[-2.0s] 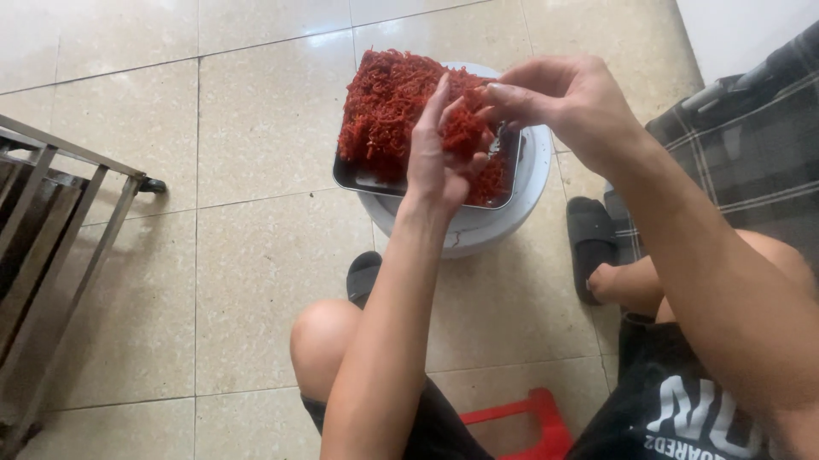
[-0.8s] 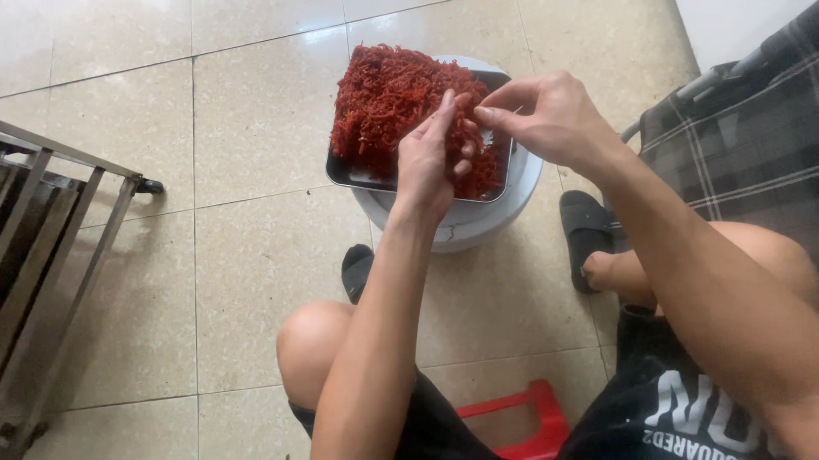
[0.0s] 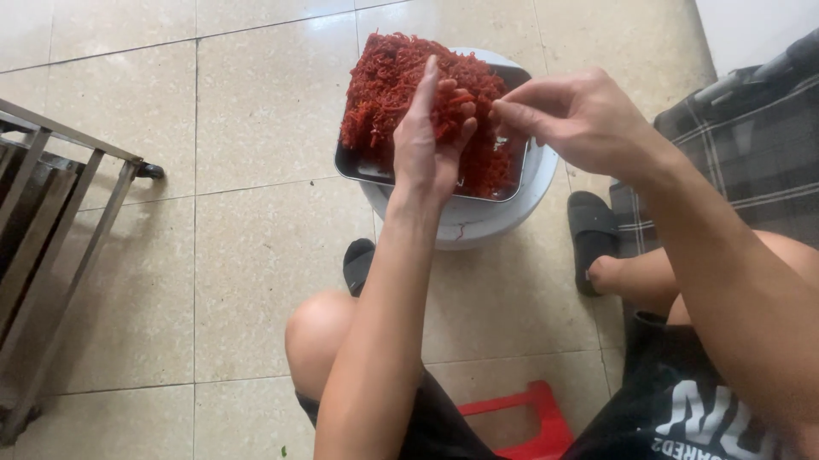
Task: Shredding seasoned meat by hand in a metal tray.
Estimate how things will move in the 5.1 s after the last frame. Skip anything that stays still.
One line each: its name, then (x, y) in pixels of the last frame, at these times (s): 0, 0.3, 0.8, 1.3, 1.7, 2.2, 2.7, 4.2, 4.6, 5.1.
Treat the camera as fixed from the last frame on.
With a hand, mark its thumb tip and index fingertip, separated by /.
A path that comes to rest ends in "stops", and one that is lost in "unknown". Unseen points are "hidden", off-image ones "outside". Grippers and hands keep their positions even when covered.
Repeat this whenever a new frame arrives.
handful of red seasoned meat: (449, 115) (489, 110) (487, 109) (487, 109) (482, 116) (492, 108) (495, 107) (483, 106) stops
left hand: (428, 73)/(450, 87) (484, 91)/(498, 85) (482, 95)/(495, 90) (488, 102)/(494, 99) (480, 103)/(488, 99) (490, 109)/(495, 104) (491, 107)/(499, 104) (470, 102)/(485, 97) (471, 104)/(484, 101) (481, 97)/(491, 109)
right hand: (504, 118)/(493, 116) (518, 83)/(506, 94) (510, 90)/(500, 87) (511, 93)/(506, 92) (520, 88)/(520, 86) (505, 105)/(495, 97) (507, 102)/(496, 100) (501, 107)/(488, 93) (494, 105)/(488, 95) (504, 95)/(498, 97)

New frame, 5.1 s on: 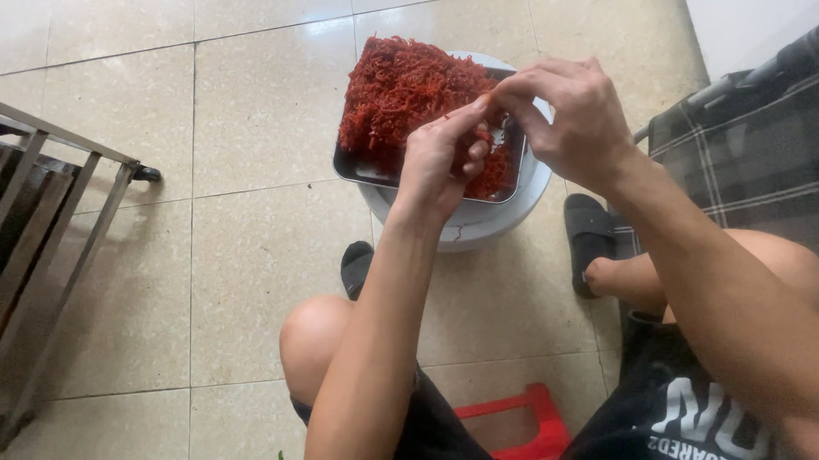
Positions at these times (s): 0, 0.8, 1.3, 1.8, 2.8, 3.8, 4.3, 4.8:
handful of red seasoned meat: (486, 110) (491, 106) (492, 114) (483, 125) (468, 135) (496, 103) (488, 104) (503, 123)
left hand: (479, 99)/(489, 111) (484, 105)/(494, 100) (486, 113)/(490, 111) (475, 125)/(483, 126) (460, 92)/(484, 108) (493, 100)/(499, 95) (482, 104)/(487, 97) (503, 134)/(508, 125)
right hand: (501, 97)/(496, 99) (507, 91)/(504, 91) (503, 109)/(499, 110) (530, 73)/(531, 75) (486, 135)/(487, 124) (510, 92)/(498, 100) (517, 87)/(514, 95) (497, 100)/(500, 108)

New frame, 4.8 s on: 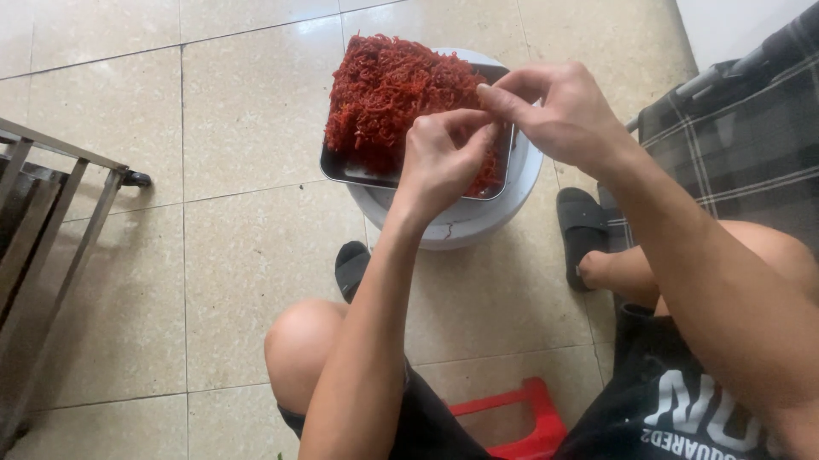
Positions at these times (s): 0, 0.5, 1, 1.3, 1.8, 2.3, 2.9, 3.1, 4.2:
handful of red seasoned meat: (490, 120) (478, 114) (462, 107) (461, 107) (462, 109) (460, 105) (463, 101) (475, 108) (483, 127)
left hand: (490, 131)/(495, 122) (472, 118)/(478, 113) (452, 111)/(460, 120) (450, 110)/(458, 123) (451, 107)/(456, 122) (454, 104)/(455, 126) (457, 107)/(469, 104) (460, 114)/(474, 109) (480, 131)/(485, 131)
right hand: (483, 97)/(487, 105) (489, 104)/(505, 102) (478, 117)/(467, 105) (478, 117)/(469, 111) (480, 113)/(467, 106) (477, 109)/(467, 101) (478, 97)/(473, 100) (500, 71)/(496, 74) (484, 103)/(477, 105)

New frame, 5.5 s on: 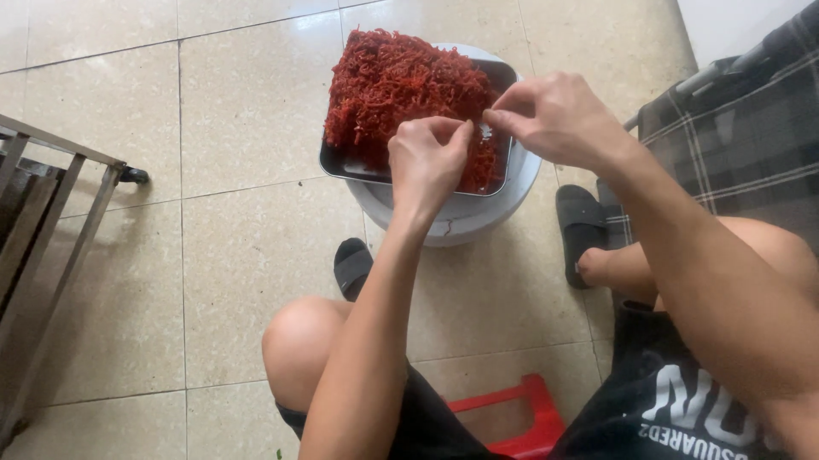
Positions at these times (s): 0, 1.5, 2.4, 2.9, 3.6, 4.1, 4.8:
handful of red seasoned meat: (472, 126) (473, 108) (468, 112) (472, 108) (485, 108) (473, 102) (470, 110)
left hand: (466, 127)/(461, 128) (464, 101)/(478, 92) (461, 103)/(475, 111) (458, 102)/(472, 101) (475, 114)/(485, 108) (464, 102)/(473, 99) (460, 111)/(465, 109)
right hand: (490, 117)/(494, 113) (487, 91)/(481, 89) (477, 101)/(475, 98) (492, 90)/(488, 93) (500, 82)/(498, 94) (481, 97)/(473, 89) (488, 93)/(490, 94)

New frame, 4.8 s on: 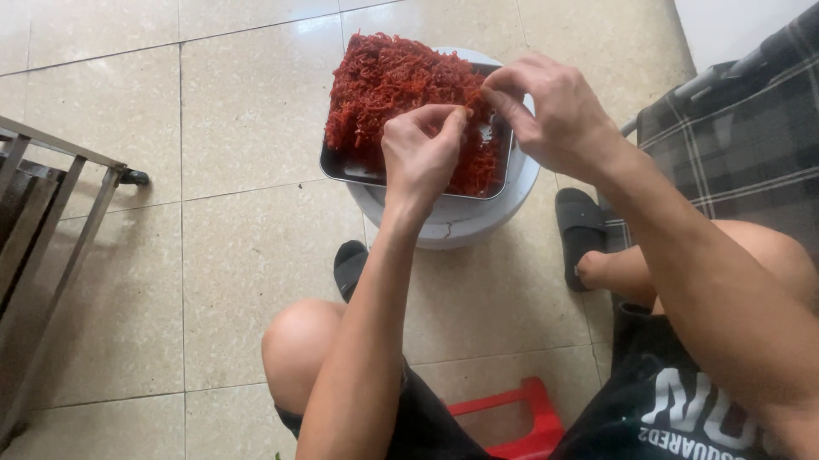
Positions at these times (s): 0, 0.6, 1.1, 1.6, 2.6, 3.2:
handful of red seasoned meat: (470, 112) (471, 148) (467, 145) (462, 128) (469, 106) (463, 110)
left hand: (459, 114)/(464, 112) (463, 150)/(463, 155) (461, 142)/(466, 152) (443, 121)/(469, 119) (456, 103)/(467, 112) (448, 107)/(462, 111)
right hand: (487, 96)/(489, 97) (495, 124)/(497, 120) (497, 134)/(486, 124) (484, 118)/(474, 115) (489, 84)/(487, 99) (476, 97)/(472, 105)

